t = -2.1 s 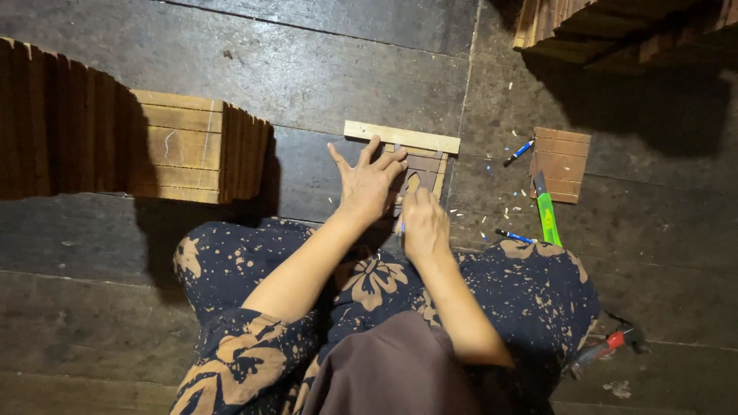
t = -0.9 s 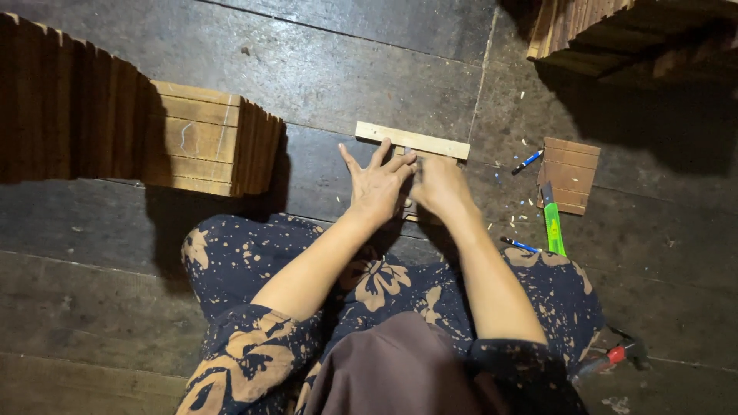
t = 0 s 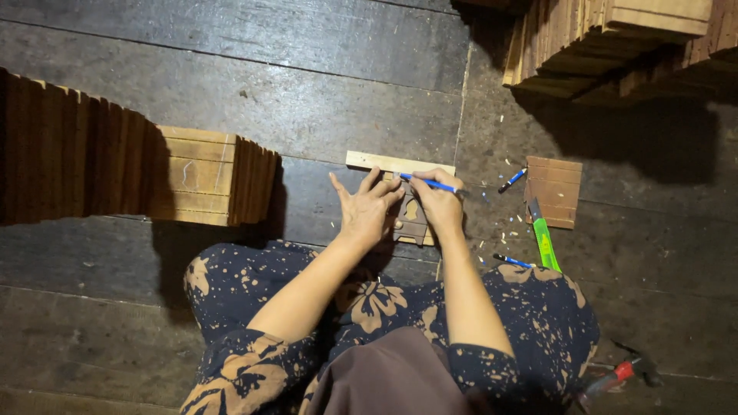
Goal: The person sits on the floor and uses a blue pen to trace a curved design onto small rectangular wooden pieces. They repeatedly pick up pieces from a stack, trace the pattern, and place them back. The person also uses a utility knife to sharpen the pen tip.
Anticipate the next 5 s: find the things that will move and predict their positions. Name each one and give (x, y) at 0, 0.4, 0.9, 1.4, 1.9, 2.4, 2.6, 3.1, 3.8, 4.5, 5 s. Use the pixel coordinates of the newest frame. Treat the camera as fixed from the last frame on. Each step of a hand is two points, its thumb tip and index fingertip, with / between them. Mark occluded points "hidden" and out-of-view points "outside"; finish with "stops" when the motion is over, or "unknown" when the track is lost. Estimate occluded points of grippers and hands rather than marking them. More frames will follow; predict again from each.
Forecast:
blue pencil: (429, 183) (436, 162) (430, 204) (425, 245) (484, 260) (478, 262) (478, 261) (477, 260) (477, 258) (476, 258) (675, 18)
dark brown stencil with cutout: (412, 211) (412, 212) (411, 212) (420, 214) (467, 232) (468, 236) stops
grooved light wooden piece: (409, 210) (410, 211) (410, 211) (409, 209) (411, 210) (321, 209) (209, 177) (199, 174) (192, 173) stops
left hand: (393, 223)/(402, 194) (394, 225)/(403, 192) (394, 223)/(403, 190) (381, 220)/(384, 198) (431, 238)/(406, 194) (347, 250)/(330, 200) (250, 216)/(214, 164) (233, 204)/(198, 176) (124, 234)/(130, 240) (255, 188)/(138, 223) (365, 199)/(359, 178)
right hand: (412, 176)/(414, 169) (417, 176)/(418, 165) (430, 199)/(425, 183) (422, 249)/(422, 230) (461, 264)/(467, 244) (452, 270)/(465, 248) (451, 270)/(465, 248) (451, 270)/(465, 250) (453, 268)/(466, 247) (452, 271)/(465, 248) (602, 22)/outside

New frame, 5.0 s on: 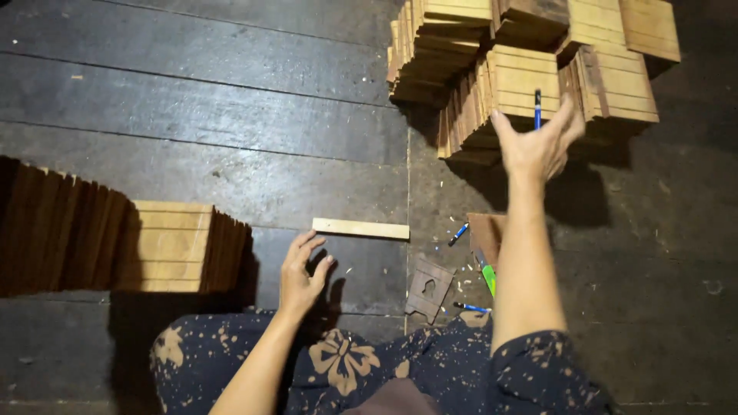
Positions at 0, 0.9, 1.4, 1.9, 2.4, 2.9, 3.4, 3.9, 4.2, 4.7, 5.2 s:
blue pencil: (537, 112) (385, 311) (381, 303) (442, 287) (441, 288) (382, 276) (394, 294) (396, 292) (431, 286) (433, 287) (411, 283)
dark brown stencil with cutout: (429, 288) (429, 288) (429, 288) (430, 285) (428, 281) (368, 273) (371, 270) stops
grooved light wooden piece: (526, 83) (373, 284) (368, 273) (371, 267) stops
left hand: (331, 258)/(324, 240) (353, 286)/(350, 263) (348, 286)/(340, 253) (356, 304)/(354, 262) (359, 287)/(353, 255) (349, 275)/(350, 252) (358, 305)/(358, 259) (359, 300)/(357, 256) (368, 297)/(366, 257) (370, 289)/(365, 253) (369, 278)/(368, 257)
right hand: (493, 115)/(566, 96) (351, 323)/(395, 296) (362, 312)/(384, 288) (407, 300)/(446, 288) (407, 296)/(448, 278) (355, 288)/(386, 265) (375, 303)/(393, 286) (378, 300)/(393, 282) (446, 267)/(420, 273) (452, 270)/(429, 273) (402, 280)/(402, 279)

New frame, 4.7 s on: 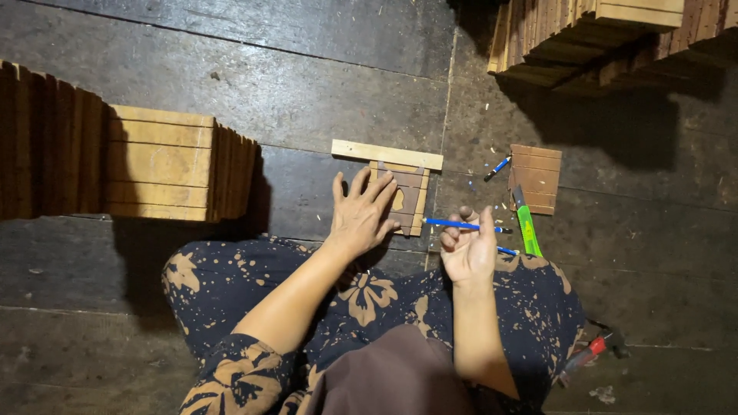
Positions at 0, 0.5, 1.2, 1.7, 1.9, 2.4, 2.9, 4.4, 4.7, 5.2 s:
blue pencil: (466, 226) (447, 223) (401, 238) (402, 234) (398, 235) hidden hidden hidden (414, 256) (404, 255)
green utility knife: (526, 225) (526, 225) (524, 215) (531, 210) (539, 201) (446, 268) (462, 282) (456, 276) (464, 271) (444, 269)
left hand: (396, 224)/(394, 184) (397, 212)/(398, 188) (408, 217)/(412, 209) (408, 215)/(418, 206) (406, 214)/(414, 197) (422, 258)/(432, 244) (425, 262)/(439, 256) (410, 254)/(423, 244) (412, 257)/(424, 246) (400, 253)/(410, 242)
right hand: (491, 209)/(464, 211) (437, 218)/(437, 217) (509, 224)/(528, 206) (527, 221)/(542, 204) (538, 195)/(549, 175) (429, 261)/(437, 229) (435, 266)/(439, 240) (427, 264)/(427, 237) (432, 263)/(429, 243) (421, 264)/(420, 236)

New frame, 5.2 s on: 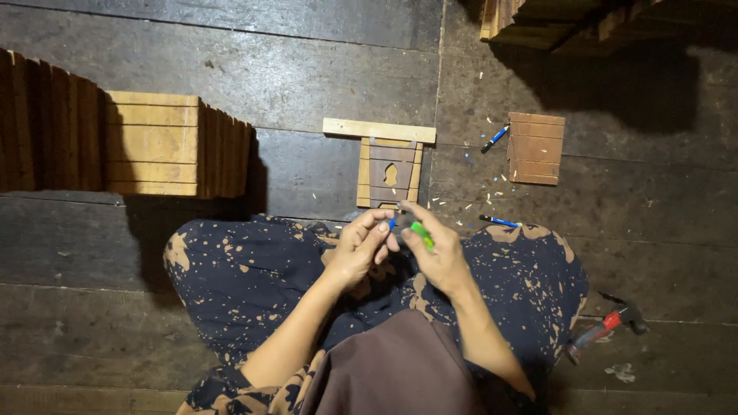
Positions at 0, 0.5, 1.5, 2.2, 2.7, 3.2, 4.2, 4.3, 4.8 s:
blue pencil: (390, 227) (388, 226) (384, 225) (355, 224) (377, 224) (378, 224) (371, 237) stops
green utility knife: (427, 237) (427, 237) (416, 236) (412, 235) (410, 233) (411, 231) (410, 231) (410, 230) (422, 227)
left hand: (385, 224)/(396, 214) (388, 225)/(400, 217) (382, 220)/(393, 214) (352, 215)/(364, 208) (379, 218)/(389, 210) (380, 219)/(391, 211) (376, 215)/(384, 206) (379, 217)/(387, 205) (382, 219)/(392, 210)
right hand: (404, 234)/(403, 206) (402, 229)/(397, 206) (390, 228)/(385, 201) (490, 195)/(492, 172) (387, 228)/(386, 198) (387, 224)/(384, 200) (388, 228)/(386, 198) (385, 225)/(382, 196) (391, 224)/(385, 203)

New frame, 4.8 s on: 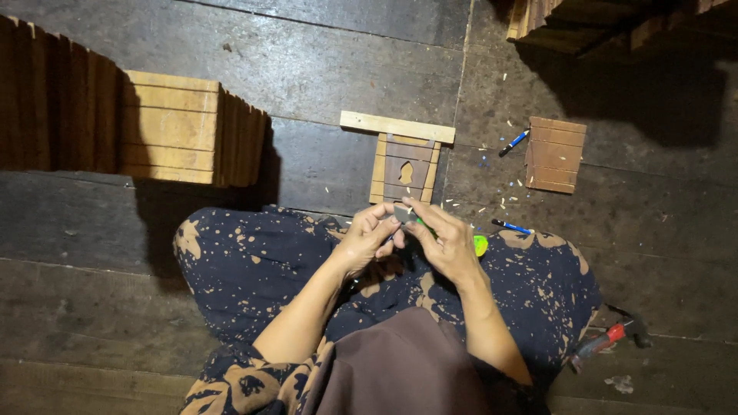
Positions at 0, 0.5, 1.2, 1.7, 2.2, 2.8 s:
blue pencil: (389, 236) (375, 245) (456, 219) (457, 182) (448, 208) (438, 235)
green utility knife: (441, 229) (504, 211) (482, 206) stops
left hand: (398, 218)/(408, 209) (389, 209)/(399, 205) (402, 201)/(404, 175) (401, 208)/(402, 162) stops
right hand: (408, 224)/(404, 202) (483, 194)/(503, 167) (442, 204)/(441, 192) (440, 170)/(449, 161) (426, 198)/(428, 191) (423, 224)/(422, 218)

